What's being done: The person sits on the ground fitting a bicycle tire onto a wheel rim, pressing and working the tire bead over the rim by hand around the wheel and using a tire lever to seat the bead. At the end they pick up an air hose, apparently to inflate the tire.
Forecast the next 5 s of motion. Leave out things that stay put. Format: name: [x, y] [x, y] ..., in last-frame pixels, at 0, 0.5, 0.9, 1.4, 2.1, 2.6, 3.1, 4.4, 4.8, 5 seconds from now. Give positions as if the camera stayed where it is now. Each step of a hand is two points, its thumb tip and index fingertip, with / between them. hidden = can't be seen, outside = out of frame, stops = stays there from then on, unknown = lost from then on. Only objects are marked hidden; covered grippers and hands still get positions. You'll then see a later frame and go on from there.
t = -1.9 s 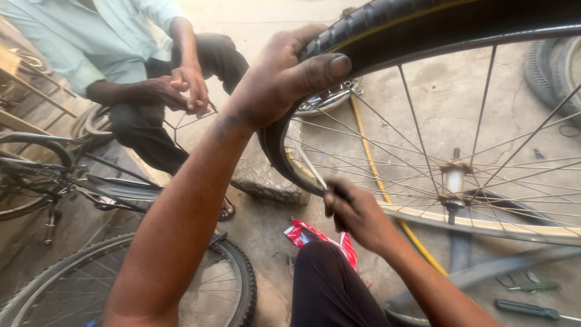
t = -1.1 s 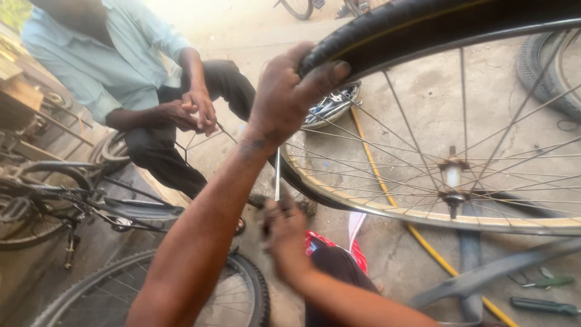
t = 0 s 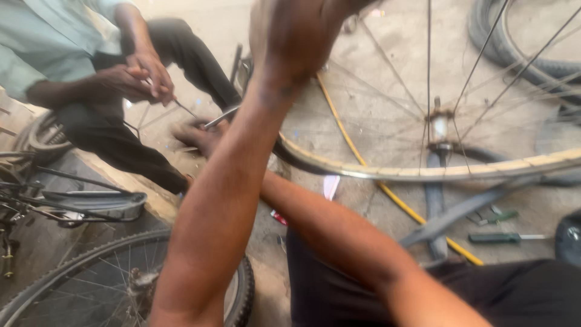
bicycle wheel with black yellow-striped tire: [438, 114] [470, 103] [486, 114] [517, 103] [504, 139] [542, 127] [570, 121] outside outside outside
metal tire lever with dark red handle: [209, 124] [315, 151] [319, 138] [425, 92] [369, 145] [437, 83] [439, 125] [564, 87] outside outside
left hand: outside/[336, 9] [361, 47]/[347, 5] [307, 89]/[302, 83] [418, 33]/[377, 28] [321, 89]/[334, 88] [347, 85]/[367, 108] [385, 72]/[382, 97] [405, 90]/[398, 107] [416, 84]/[412, 104] [411, 107]/[390, 103]
right hand: [182, 146]/[180, 154] [308, 158]/[312, 148] [304, 139]/[304, 137] [355, 93]/[353, 85] [330, 159]/[325, 131] [377, 108]/[374, 97] [392, 131]/[387, 119] outside [504, 137]/[530, 134] outside

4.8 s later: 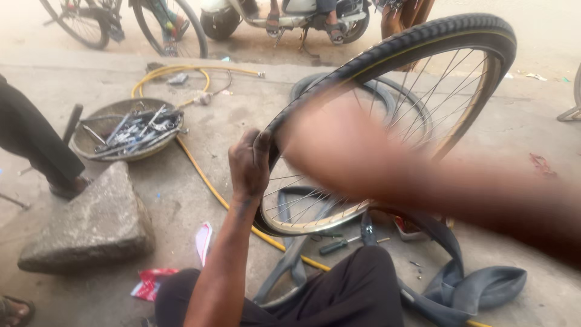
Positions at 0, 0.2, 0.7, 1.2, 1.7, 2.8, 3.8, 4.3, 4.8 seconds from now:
bicycle wheel with black yellow-striped tire: [381, 136] [363, 148] [334, 150] [343, 131] [308, 147] [319, 145] [320, 155] [317, 152] [320, 147]
metal tire lever with dark red handle: [351, 161] [359, 174] [369, 191] [390, 148] [267, 223] [105, 204] [212, 192] [205, 188] [256, 218]
left hand: [264, 131]/[264, 147] [264, 149]/[249, 149] [262, 116]/[236, 83] [231, 142]/[202, 107] [204, 127]/[199, 130] [228, 127]/[214, 131] [201, 168]/[185, 160] [197, 162]/[181, 152] [199, 149]/[189, 137]
right hand: [311, 151]/[321, 149] [368, 197]/[369, 205] [368, 173]/[357, 176] [383, 134]/[372, 138] [273, 229]/[273, 222] [114, 200]/[110, 195] [207, 209]/[191, 198] [207, 213]/[185, 196] [245, 223]/[240, 212]

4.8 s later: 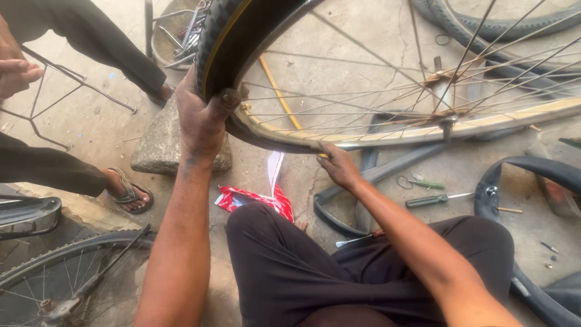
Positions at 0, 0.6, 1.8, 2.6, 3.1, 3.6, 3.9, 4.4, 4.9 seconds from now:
bicycle wheel with black yellow-striped tire: [440, 86] [445, 96] [474, 109] [497, 82] [515, 89] [511, 109] [520, 108] [513, 100] [505, 96]
metal tire lever with dark red handle: [329, 153] [291, 153] [185, 136] [193, 127] [206, 121] [213, 134] [218, 141] [289, 155] [329, 131]
left hand: [234, 95]/[232, 65] [235, 97]/[239, 70] [275, 62]/[283, 51] [298, 47]/[294, 27] [302, 56]/[296, 21] [289, 74]/[283, 53] [272, 61]/[284, 58] [258, 49]/[278, 47] [249, 52]/[271, 39]
right hand: [315, 157]/[311, 144] [294, 160]/[283, 149] [186, 102]/[170, 114] [185, 102]/[168, 109] [182, 106]/[175, 114] [208, 137]/[214, 139] [203, 128]/[203, 134] [283, 162]/[293, 157] [327, 147]/[329, 144]

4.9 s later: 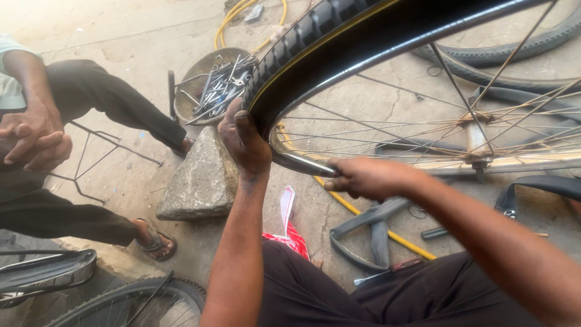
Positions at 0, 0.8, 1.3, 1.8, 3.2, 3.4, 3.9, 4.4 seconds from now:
bicycle wheel with black yellow-striped tire: [475, 127] [489, 153] [530, 134] [536, 134] [495, 101] [495, 99] [498, 80] [514, 96]
metal tire lever with dark red handle: [327, 169] [218, 145] [220, 184] hidden [381, 193] [369, 181] [316, 188] [308, 188]
left hand: [238, 116]/[262, 99] [271, 94]/[283, 97] [342, 66]/[329, 63] [325, 82]/[316, 62] [314, 133]/[282, 122] [310, 140]/[294, 128] [319, 118]/[307, 113] [324, 131]/[311, 123]
right hand: [325, 184]/[329, 181] [209, 132]/[192, 142] [218, 152]/[204, 166] [221, 174]/[210, 178] [380, 206]/[384, 198] [370, 188]/[371, 187] [303, 181]/[305, 178] [288, 189]/[284, 191]

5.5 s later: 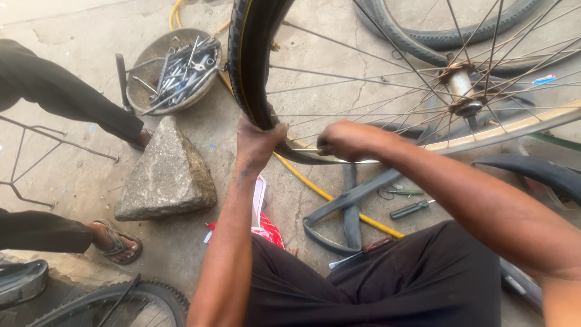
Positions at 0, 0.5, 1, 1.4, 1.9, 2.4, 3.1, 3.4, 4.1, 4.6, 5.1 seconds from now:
bicycle wheel with black yellow-striped tire: [458, 82] [464, 88] [464, 87] [445, 121] [437, 127] [424, 129] [418, 112] [407, 107] [397, 142] [399, 153] [419, 139]
metal tire lever with dark red handle: [316, 151] [279, 170] [242, 189] [330, 167] [294, 163] [261, 178] [179, 194] [213, 189] [297, 178] [265, 165] [230, 158]
left hand: [286, 126]/[272, 114] [285, 126]/[274, 120] [292, 139]/[279, 129] [256, 67]/[246, 34] [239, 88]/[246, 59] [243, 39]/[254, 46] [304, 40]/[296, 47] [254, 55]/[253, 49] [218, 104]/[214, 65] [229, 107]/[229, 87] [282, 24]/[273, 42]
right hand: [319, 153]/[322, 152] [229, 154]/[223, 161] [234, 176]/[230, 186] [336, 179]/[339, 171] [312, 168]/[311, 168] [246, 176]/[245, 187] [177, 180]/[171, 184] [273, 163]/[272, 144] [305, 186]/[309, 178] [284, 167]/[280, 164] [193, 161]/[193, 165]

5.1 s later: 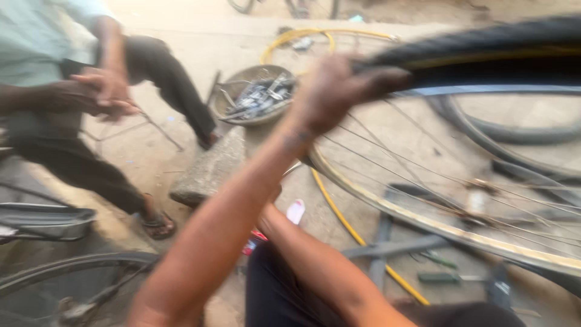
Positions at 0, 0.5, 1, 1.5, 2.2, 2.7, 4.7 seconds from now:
bicycle wheel with black yellow-striped tire: [477, 189] [477, 181] [469, 186] [465, 195] [491, 202] [467, 173] hidden
metal tire lever with dark red handle: [287, 174] [312, 184] [341, 197] [324, 180] [329, 224] [331, 247] [331, 247]
left hand: [399, 81]/[373, 92] [392, 86]/[361, 98] [331, 111]/[330, 101] [314, 128]/[319, 119] [398, 113]/[374, 118] [324, 136]/[308, 128] unknown
right hand: [254, 167]/[252, 170] [233, 162]/[224, 163] [335, 208]/[337, 199] [332, 186]/[324, 177] [256, 153]/[253, 161] [351, 284]/[360, 269] outside

